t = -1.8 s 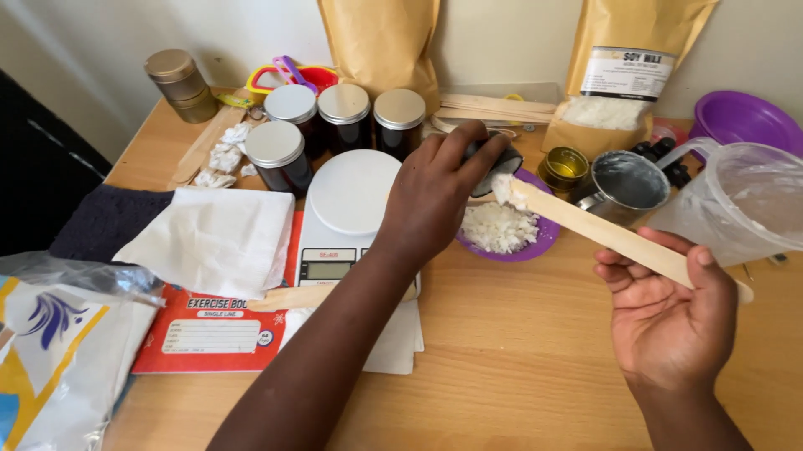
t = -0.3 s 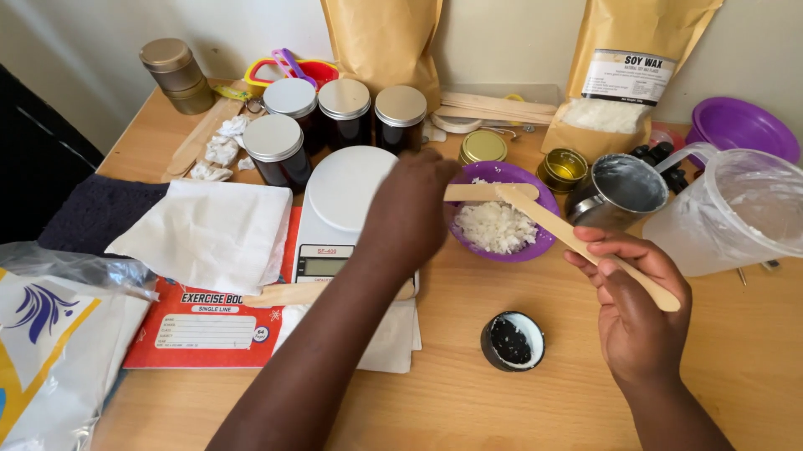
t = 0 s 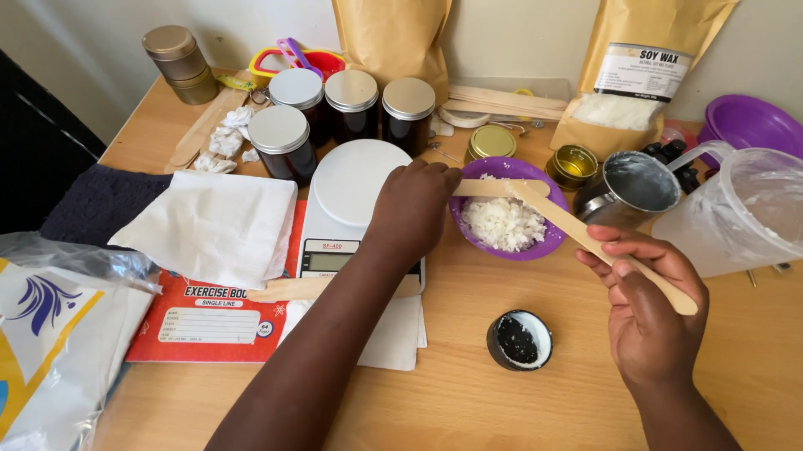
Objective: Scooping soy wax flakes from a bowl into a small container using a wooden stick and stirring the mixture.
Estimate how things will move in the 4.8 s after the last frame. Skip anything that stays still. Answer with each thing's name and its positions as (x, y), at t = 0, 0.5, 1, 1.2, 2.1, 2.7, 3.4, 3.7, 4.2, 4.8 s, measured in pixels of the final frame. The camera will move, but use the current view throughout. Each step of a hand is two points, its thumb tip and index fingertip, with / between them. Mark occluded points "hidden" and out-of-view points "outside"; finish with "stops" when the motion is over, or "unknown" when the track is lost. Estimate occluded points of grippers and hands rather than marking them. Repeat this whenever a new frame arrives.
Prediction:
flat wooden stick: (602, 247) (633, 247) (614, 248) (618, 253) (620, 255) (633, 255) (612, 228) (603, 234) (611, 249) (641, 220)
flat wooden stick: (469, 188) (467, 185) (478, 205) (471, 204) (469, 202) (466, 200) (480, 190) (477, 203) (465, 193) (477, 197)
left hand: (421, 204)/(447, 196) (442, 192)/(442, 196) (461, 208)/(468, 212) (455, 208)/(468, 205) (453, 202)/(464, 204) (452, 203)/(457, 206) (440, 196)/(451, 207) (458, 201)/(453, 208) (444, 193)/(444, 200) (456, 199)/(457, 206)
right hand: (621, 264)/(610, 255) (674, 271)/(650, 265) (636, 263)/(617, 261) (640, 265)/(622, 265) (639, 264)/(616, 264) (665, 268)/(643, 265) (623, 266)/(632, 228) (631, 250)/(629, 242) (633, 263)/(622, 271) (712, 252)/(690, 223)

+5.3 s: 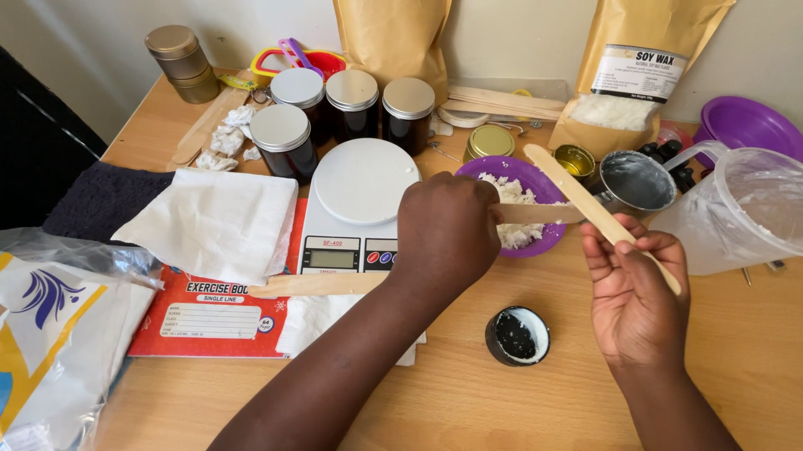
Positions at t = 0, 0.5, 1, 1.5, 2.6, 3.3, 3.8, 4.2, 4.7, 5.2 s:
flat wooden stick: (604, 219) (593, 217) (594, 221) (601, 240) (587, 246) (598, 233) (609, 224) (611, 222) (609, 233) (638, 237)
flat wooden stick: (501, 213) (467, 187) (483, 202) (474, 197) (472, 173) (459, 186) (463, 182) (472, 197) (485, 200) (472, 192)
left hand: (479, 213)/(475, 229) (441, 192)/(443, 203) (461, 204)/(467, 209) (456, 200)/(467, 201) (451, 190)/(446, 194) (441, 202)/(446, 200) (461, 203)/(452, 192) (439, 203)/(451, 205) (462, 208)/(463, 215) (458, 207)/(454, 202)
right hand: (619, 247)/(639, 249) (638, 263)/(655, 264) (602, 255)/(608, 245) (611, 268)/(611, 268) (613, 271)/(612, 277) (622, 250)/(623, 255) (635, 237)/(635, 245) (668, 249)/(646, 237) (658, 239)/(651, 251) (699, 238)/(688, 265)

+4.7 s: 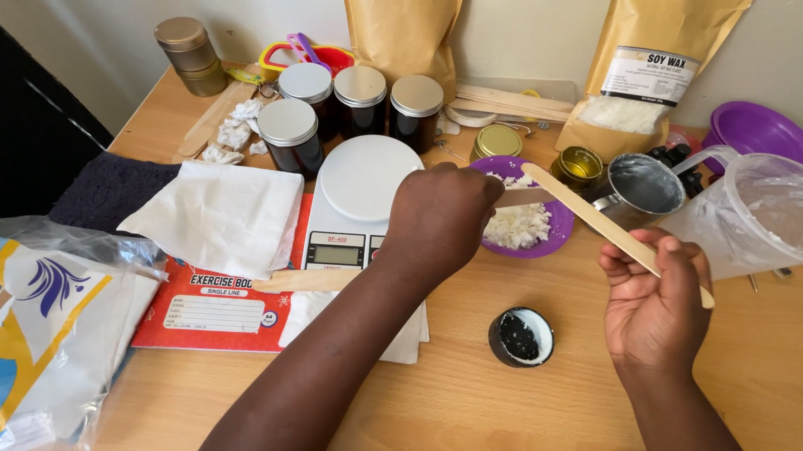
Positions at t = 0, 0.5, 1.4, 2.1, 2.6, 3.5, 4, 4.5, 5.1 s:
flat wooden stick: (617, 236) (647, 240) (637, 246) (600, 254) (624, 235) (659, 256) (636, 247) (651, 262) (585, 267)
flat wooden stick: (493, 199) (479, 191) (481, 202) (476, 194) (489, 208) (475, 191) (500, 219) (475, 190) (487, 188)
left hand: (469, 207)/(470, 214) (465, 205)/(461, 201) (481, 220)/(469, 206) (482, 213)/(467, 198) (489, 224)/(482, 206) (477, 208)/(464, 196) (498, 236)/(480, 224) (474, 206)/(457, 199) (429, 202)/(455, 211)
right hand: (667, 243)/(659, 254) (709, 242)/(697, 269) (650, 263)/(684, 259) (604, 272)/(592, 274) (681, 254)/(666, 253) (707, 245)/(695, 263) (694, 240)/(678, 250) (705, 252)/(692, 265) (582, 292)/(573, 280)

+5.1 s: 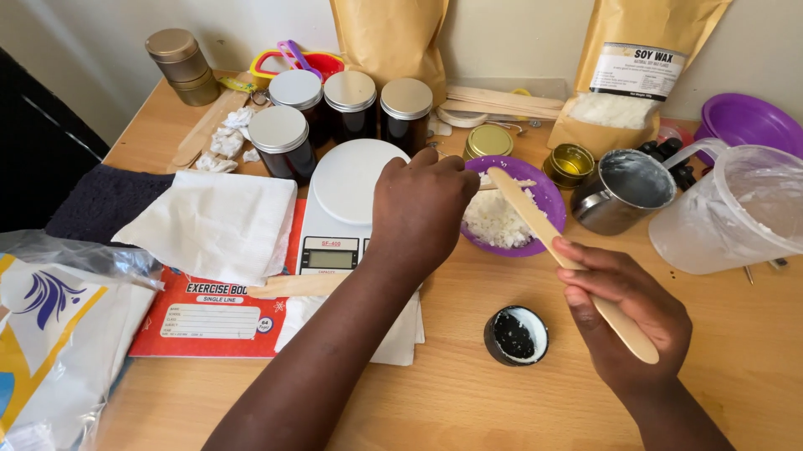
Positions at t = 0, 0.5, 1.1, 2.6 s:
flat wooden stick: (572, 264) (599, 237) (599, 237) (580, 223)
flat wooden stick: (477, 188) (470, 177) (473, 180) (490, 171)
left hand: (419, 204)/(446, 212) (417, 201)/(440, 206) (411, 203)/(441, 210) (484, 180)/(480, 177)
right hand: (570, 289)/(561, 278) (607, 242)/(596, 231) (603, 252)/(594, 238) (609, 231)/(600, 232)

